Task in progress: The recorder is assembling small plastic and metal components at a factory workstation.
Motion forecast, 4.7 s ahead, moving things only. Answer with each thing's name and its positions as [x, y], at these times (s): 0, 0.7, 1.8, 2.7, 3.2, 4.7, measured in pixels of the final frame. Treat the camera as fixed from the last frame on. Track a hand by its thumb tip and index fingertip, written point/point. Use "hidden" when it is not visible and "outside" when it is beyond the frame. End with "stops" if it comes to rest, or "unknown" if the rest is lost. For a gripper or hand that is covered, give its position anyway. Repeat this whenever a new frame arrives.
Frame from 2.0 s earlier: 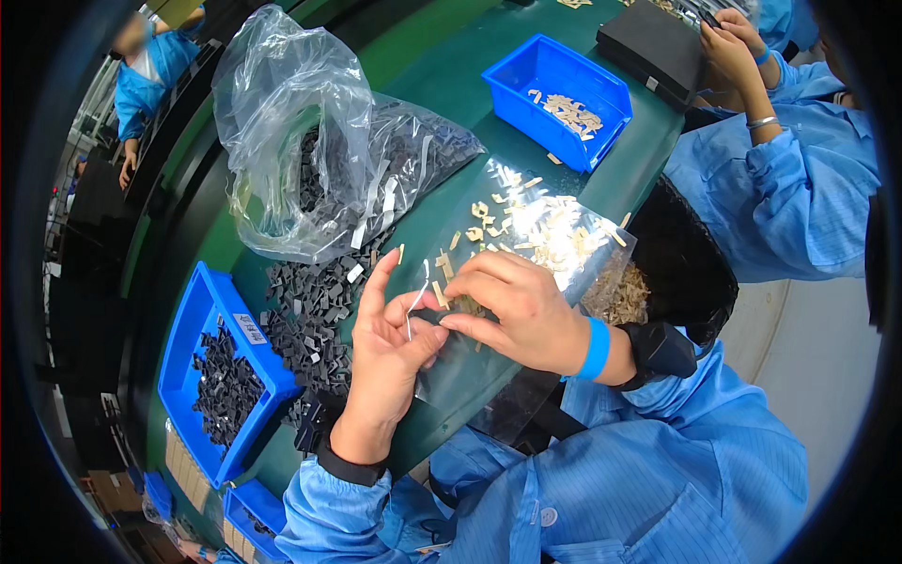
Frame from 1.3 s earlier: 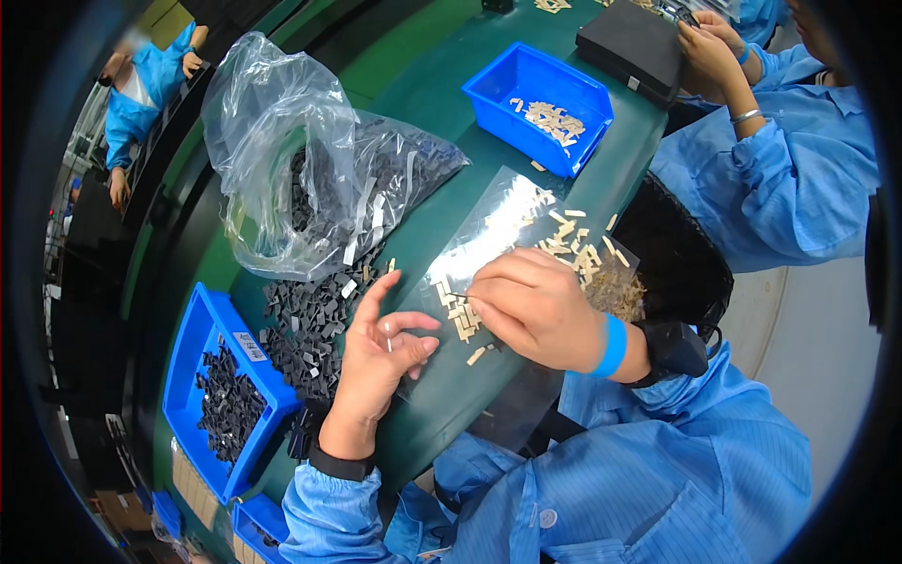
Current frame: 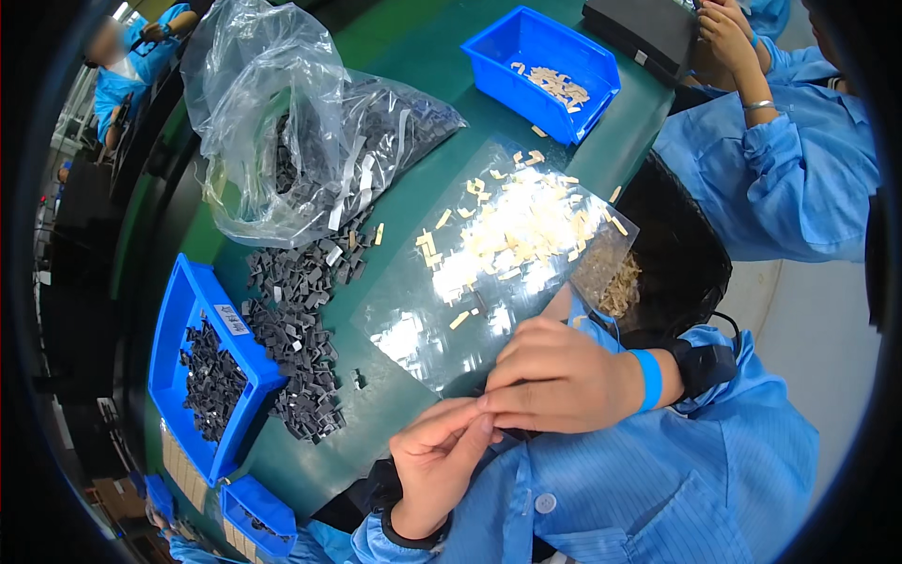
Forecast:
tan adhesive strip: [475, 400] [487, 369] [467, 370] [436, 377] [476, 397] hidden
left hand: [489, 422]/[495, 399] [482, 384]/[499, 369] [465, 379]/[455, 364] [428, 389]/[429, 372] [458, 409]/[478, 408] [432, 414]/[438, 381]
right hand: [503, 422]/[501, 405] [546, 256]/[543, 243] [495, 379]/[482, 367] [535, 305]/[532, 308] [506, 345]/[506, 337] [479, 465]/[472, 444]

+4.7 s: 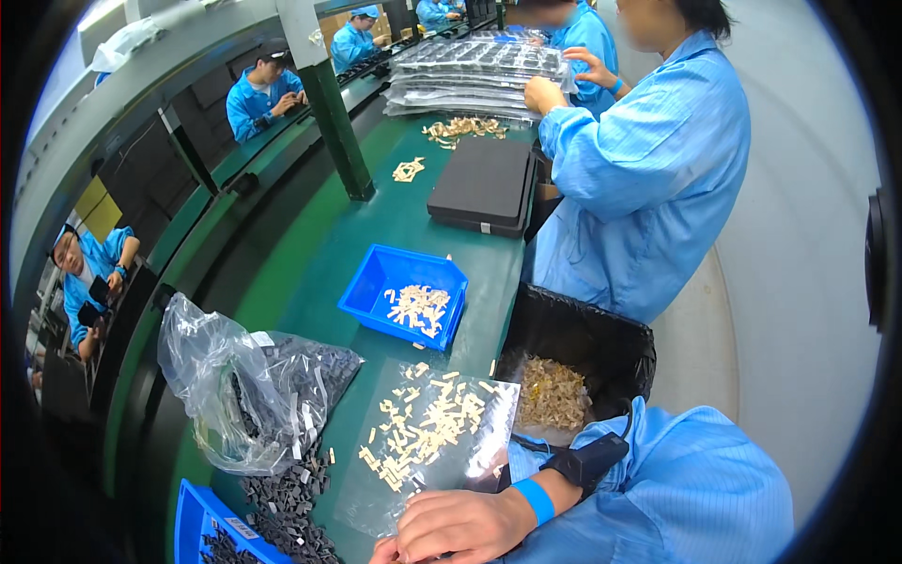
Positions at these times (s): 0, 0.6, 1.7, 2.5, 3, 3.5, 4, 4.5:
small black plastic piece: hidden hidden [391, 533] [393, 536] [392, 537] [385, 538] [388, 538] [403, 550]
left hand: [404, 559]/[401, 538] [421, 553]/[401, 517] [408, 548]/[384, 531] [407, 550]/[383, 533] [409, 550]/[384, 534] [390, 551]/[378, 536] [398, 550]/[379, 538] [414, 557]/[388, 539]
right hand: outside/[412, 563] [428, 542]/[401, 514] [399, 534]/[399, 532] [402, 539]/[405, 533] [396, 538]/[405, 532] [394, 539]/[399, 534] [394, 539]/[398, 531] [404, 549]/[407, 545]

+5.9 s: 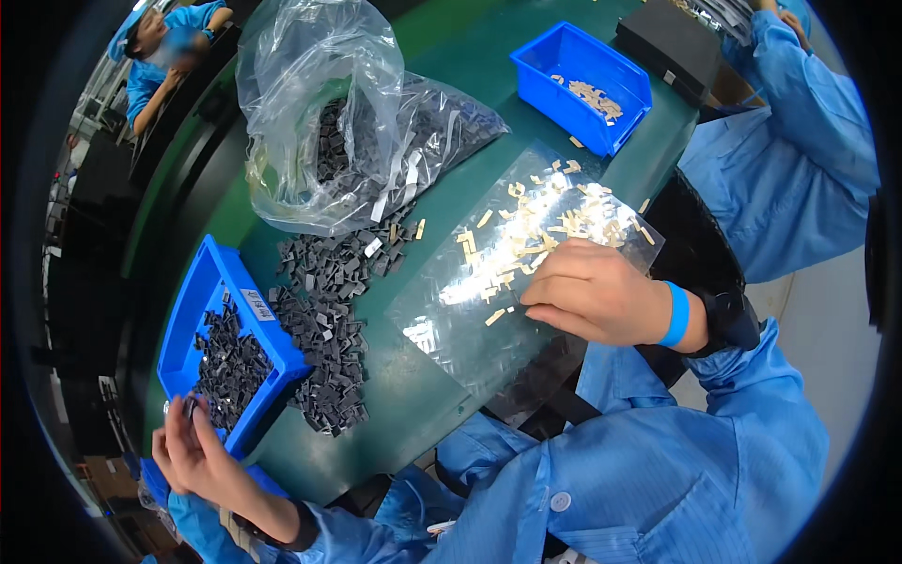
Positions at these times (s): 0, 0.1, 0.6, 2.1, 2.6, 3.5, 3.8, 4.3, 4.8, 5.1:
tan adhesive strip: hidden hidden hidden [474, 364] [476, 363] hidden hidden hidden [466, 414] [442, 400]
left hand: [194, 413]/[179, 398] [207, 390]/[181, 368] [505, 358]/[494, 322] [481, 379]/[479, 362] [471, 379]/[485, 370] [503, 358]/[501, 340] [499, 342]/[498, 327] [434, 399]/[420, 395] [454, 428]/[467, 423] [453, 405]/[451, 393]
right hand: [537, 319]/[538, 305] [538, 317]/[534, 298] [536, 315]/[524, 296] [493, 374]/[487, 358] [547, 264]/[550, 252] [516, 353]/[516, 344] [512, 337]/[526, 332] [580, 225]/[576, 219] [473, 404]/[477, 391] [474, 388]/[484, 377]

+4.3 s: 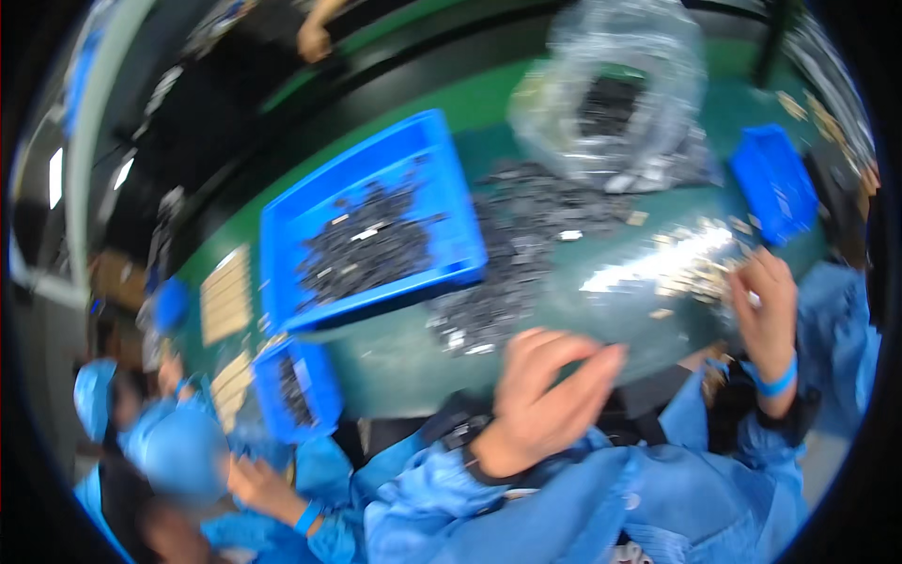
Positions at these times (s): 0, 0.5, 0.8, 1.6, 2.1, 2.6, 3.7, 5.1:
tan adhesive strip: hidden [614, 390] [608, 368] [584, 298] [636, 357] hidden hidden hidden
small black plastic piece: hidden hidden hidden [660, 311] [641, 368] [635, 356] [630, 353] hidden
left hand: [605, 364]/[616, 352] [592, 400]/[619, 396] [596, 380]/[618, 365] [566, 306]/[570, 291] [624, 378]/[628, 344] [618, 379]/[624, 346] [620, 375]/[624, 342] [625, 387]/[633, 350]
right hand: [740, 284]/[741, 277] [642, 379]/[642, 372] [639, 368]/[646, 363] [659, 344]/[669, 320] [641, 382]/[667, 349] [653, 366]/[654, 356] [638, 366]/[647, 361] [647, 382]/[646, 376]

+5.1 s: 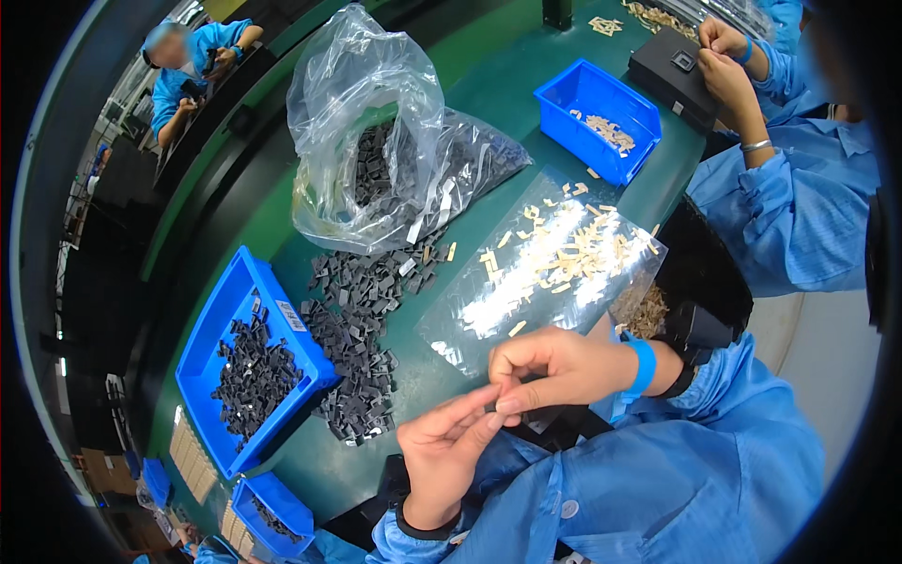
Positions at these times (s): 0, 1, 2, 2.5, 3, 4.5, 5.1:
tan adhesive strip: hidden hidden hidden hidden [516, 351] [505, 407] [489, 403]
left hand: [499, 418]/[490, 381] [383, 371]/[358, 328] [506, 329]/[493, 296] [505, 346]/[491, 302] [517, 385]/[512, 325] [500, 418]/[505, 408] [498, 414]/[523, 420]
right hand: [506, 413]/[513, 402] [526, 313]/[521, 295] [523, 310]/[526, 301] [542, 310]/[537, 294] [546, 354]/[538, 338] [520, 386]/[519, 376] [511, 403]/[505, 394]

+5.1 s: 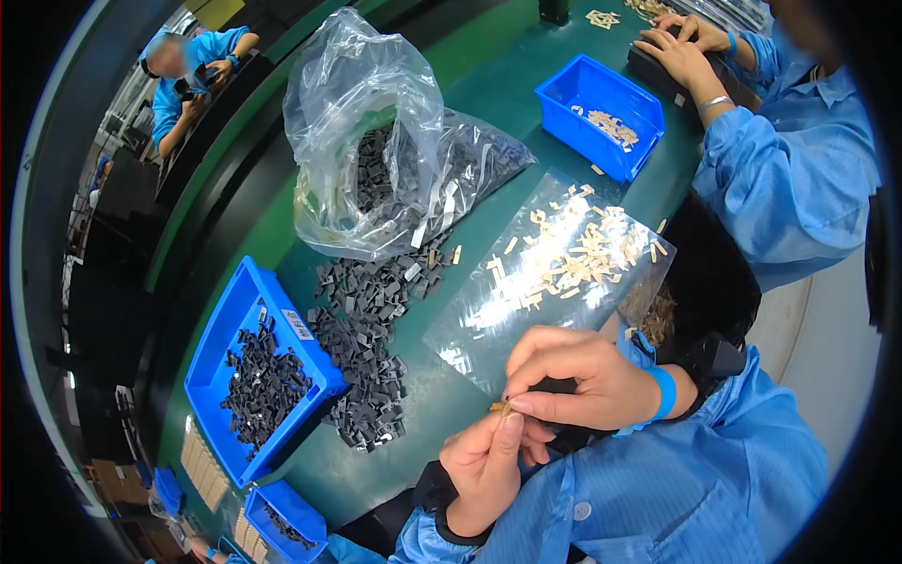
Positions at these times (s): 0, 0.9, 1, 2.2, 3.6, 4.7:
small black plastic piece: hidden hidden hidden [502, 317] [510, 408] [519, 418]
left hand: [510, 418]/[535, 422] [480, 415]/[487, 404] [479, 417]/[483, 406] [423, 339]/[410, 314] [488, 404]/[510, 382] [510, 429]/[518, 400]
right hand: [523, 407]/[516, 398] [514, 406]/[512, 395] [524, 391]/[522, 380] [515, 325]/[521, 321] [520, 425]/[518, 392] [537, 416]/[516, 394]

